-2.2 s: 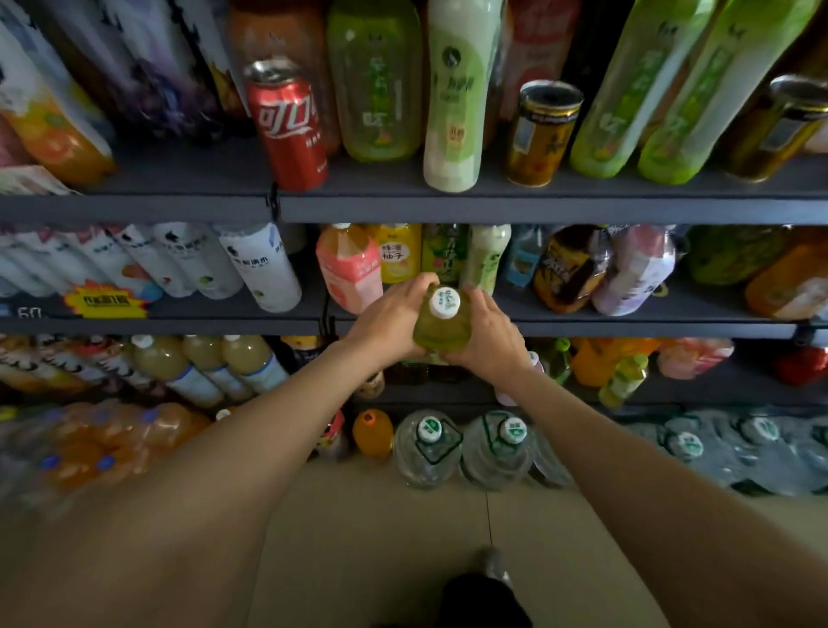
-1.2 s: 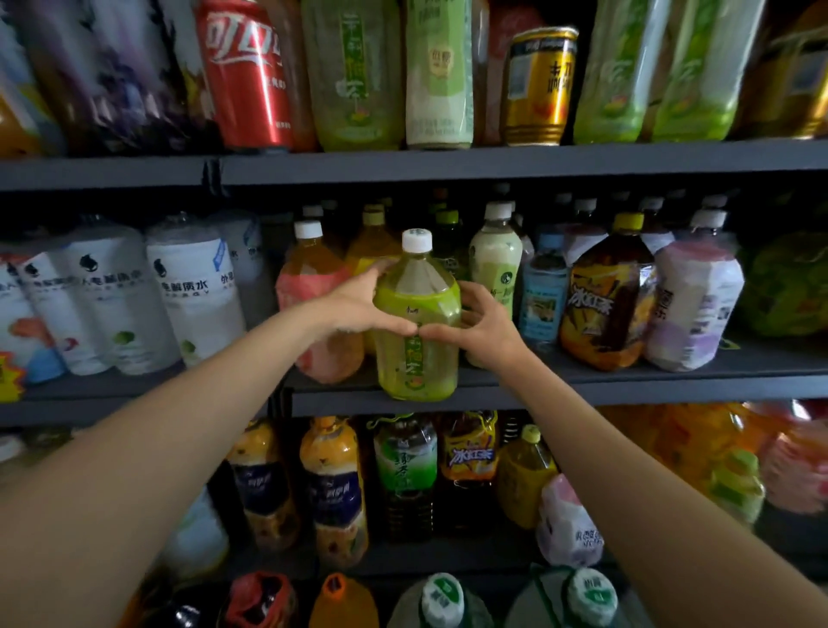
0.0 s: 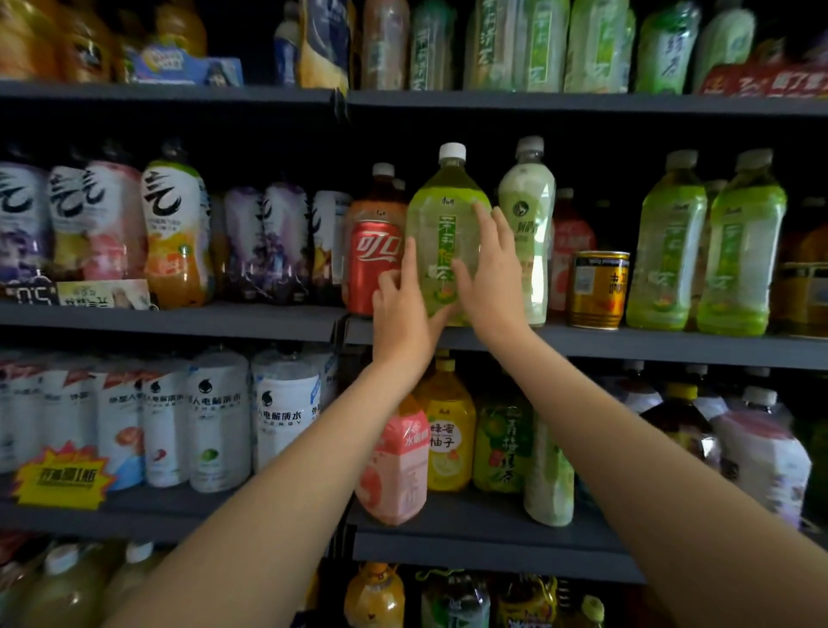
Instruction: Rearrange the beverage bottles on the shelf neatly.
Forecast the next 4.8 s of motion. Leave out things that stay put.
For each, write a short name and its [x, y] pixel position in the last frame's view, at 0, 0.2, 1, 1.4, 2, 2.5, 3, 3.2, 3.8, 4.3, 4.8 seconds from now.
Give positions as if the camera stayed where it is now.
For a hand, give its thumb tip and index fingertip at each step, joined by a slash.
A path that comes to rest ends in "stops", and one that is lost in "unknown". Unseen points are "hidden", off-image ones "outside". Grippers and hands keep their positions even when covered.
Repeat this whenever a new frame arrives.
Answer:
gold drink can: [599, 289] [599, 289] [599, 289] [599, 289] [598, 286] [660, 275] outside outside outside outside outside
left hand: [453, 298]/[403, 231] [451, 302]/[409, 230] [462, 329]/[479, 288] [483, 329]/[498, 294] [556, 323]/[568, 283] [699, 299]/[645, 251] outside outside outside outside outside
right hand: [458, 253]/[478, 197] [465, 271]/[457, 222] [495, 286]/[542, 259] [502, 290]/[549, 261] [572, 305]/[623, 244] [635, 314]/[713, 247] outside outside outside outside outside

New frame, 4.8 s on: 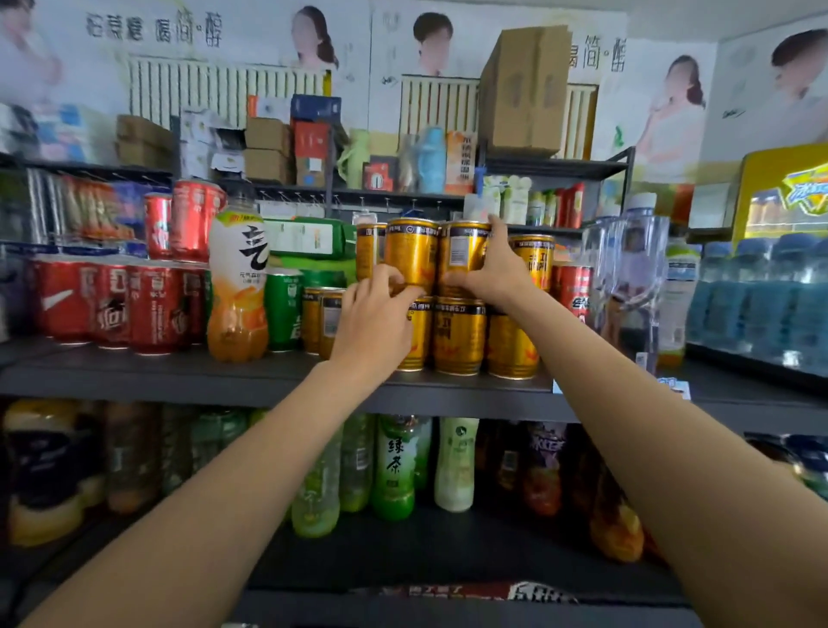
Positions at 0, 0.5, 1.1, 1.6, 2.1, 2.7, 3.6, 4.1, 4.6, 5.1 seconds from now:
gold drink can: outside outside outside outside [534, 293] [522, 255] hidden hidden hidden [497, 298]
slim green tea bottle: outside outside outside outside outside outside outside outside outside [266, 480]
left hand: [406, 312]/[421, 281] [414, 596]/[429, 553] outside outside [542, 313]/[499, 261] [499, 305]/[503, 282] outside outside outside [273, 530]/[265, 478]
right hand: [440, 275]/[492, 215] [484, 532]/[471, 522] outside outside [502, 287]/[540, 250] [501, 236]/[535, 235] outside/[463, 619] outside/[463, 625] outside [230, 497]/[294, 457]

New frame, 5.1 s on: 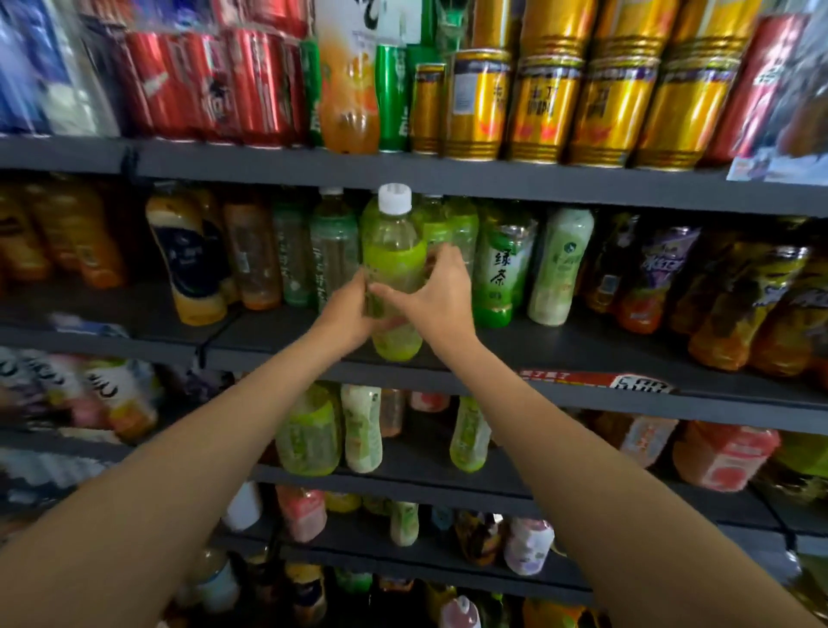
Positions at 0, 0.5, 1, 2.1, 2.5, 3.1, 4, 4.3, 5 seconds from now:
slim green tea bottle: [395, 274] [382, 274] [376, 277] stops
slim green tea bottle: [471, 434] [471, 434] [475, 430] [424, 439] [439, 283] [414, 292] stops
red Coca-Cola can: [256, 428] [256, 428] [256, 428] [256, 428] [256, 428] [256, 428] [256, 428] [256, 413] [161, 458]
left hand: [405, 318]/[389, 277] [396, 298]/[353, 275] [452, 451]/[453, 425] [430, 436]/[412, 377] [395, 318]/[363, 293] [353, 335]/[356, 318] [208, 443]/[217, 429] [182, 443]/[187, 427] [166, 463]/[174, 423]
right hand: [371, 282]/[420, 255] [379, 266]/[407, 255] [469, 459]/[484, 452] [401, 481]/[423, 425] [411, 314]/[446, 276] [416, 303]/[457, 286] [262, 454]/[268, 424] [235, 440]/[254, 394] [120, 430]/[182, 383]

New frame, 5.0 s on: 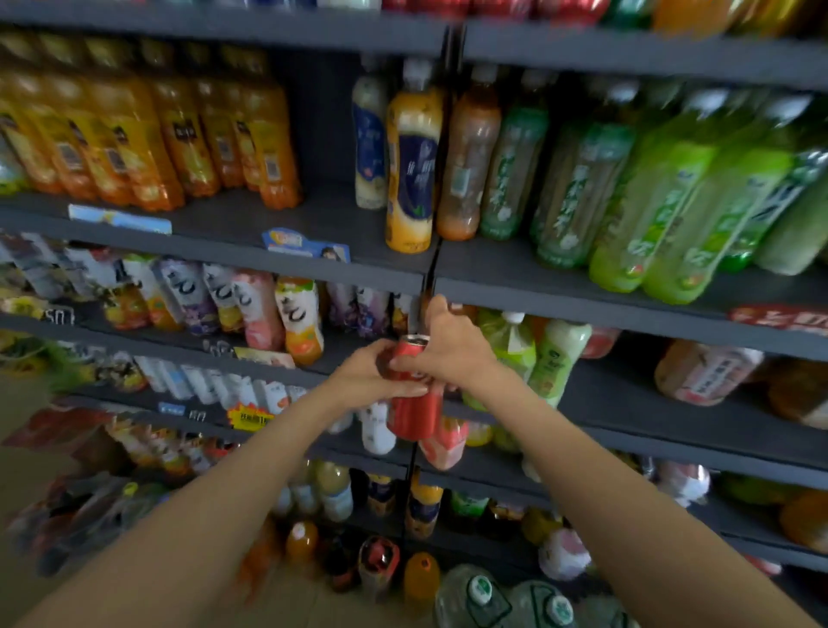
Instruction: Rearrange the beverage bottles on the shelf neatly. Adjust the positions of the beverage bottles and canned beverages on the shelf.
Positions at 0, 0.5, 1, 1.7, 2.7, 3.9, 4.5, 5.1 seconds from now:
red Coca-Cola can: [414, 388] outside outside outside stops
cream milk tea bottle with blue label: outside outside outside outside [239, 56] [349, 164] stops
left hand: [433, 394]/[413, 355] outside outside outside [271, 128]/[268, 77] [352, 184]/[328, 153] [367, 246]/[372, 223] [579, 410]/[589, 397]
right hand: [387, 359]/[428, 316] outside outside outside [163, 56]/outside [350, 213]/[359, 182] [394, 297]/[398, 294] [617, 446]/[608, 447]

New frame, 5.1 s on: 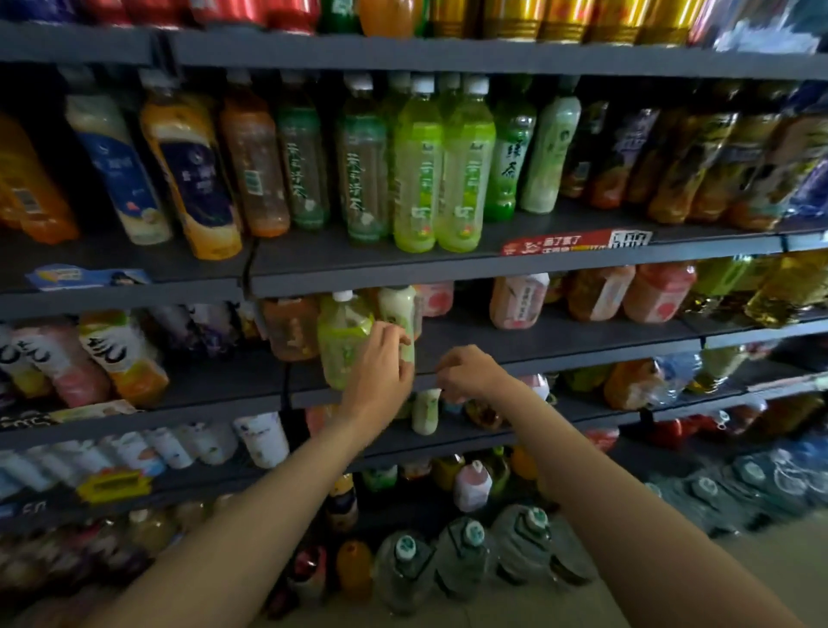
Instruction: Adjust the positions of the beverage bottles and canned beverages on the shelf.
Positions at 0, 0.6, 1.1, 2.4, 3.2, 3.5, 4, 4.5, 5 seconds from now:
pink peach oolong tea bottle: [519, 300] [519, 300] [519, 300] [516, 311] [529, 314] stops
left hand: [401, 355]/[407, 342] [463, 332]/[466, 307] [539, 332]/[514, 305] [508, 334]/[493, 316] [517, 333]/[504, 317] [502, 340]/[498, 323] [446, 390]/[455, 385] [470, 401]/[470, 395] [472, 410]/[463, 388]
right hand: [441, 375]/[440, 379] [510, 338]/[502, 338] [559, 329]/[568, 311] [512, 334]/[529, 308] [523, 329]/[529, 307] [524, 328]/[529, 311] [539, 371]/[542, 363] [489, 403]/[511, 374] [478, 403]/[506, 374]

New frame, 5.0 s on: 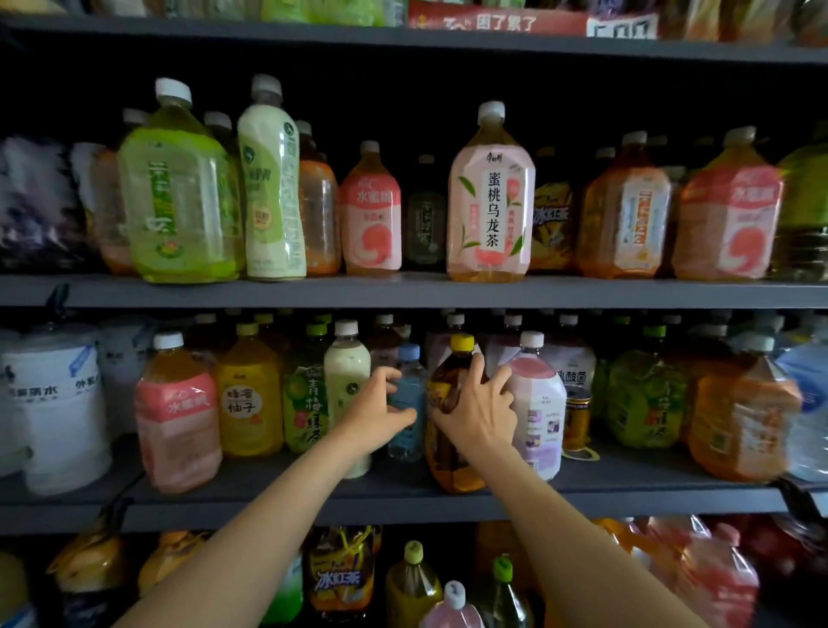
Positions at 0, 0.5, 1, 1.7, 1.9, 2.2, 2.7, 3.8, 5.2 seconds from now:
iced black tea bottle with yellow cap: [455, 417] [562, 290] [588, 190] [564, 206] [562, 203] [564, 211] stops
white and purple yogurt drink bottle: [533, 409] [533, 409] [533, 409] [533, 409] [533, 409] [533, 409] [502, 415] [460, 389] [460, 389]
left hand: [415, 406]/[403, 370] [585, 328]/[568, 300] [596, 220]/[543, 208] [555, 253]/[521, 221] [563, 248]/[543, 236] [522, 366]/[543, 360] [482, 447]/[450, 402] [359, 420]/[354, 392] [311, 365]/[297, 328]
right hand: [430, 402]/[479, 350] [545, 264]/[595, 198] [603, 216]/[608, 180] [572, 268]/[565, 239] [574, 270]/[568, 258] [556, 373]/[580, 361] [495, 428]/[514, 401] [377, 396]/[395, 378] [364, 341]/[367, 342]

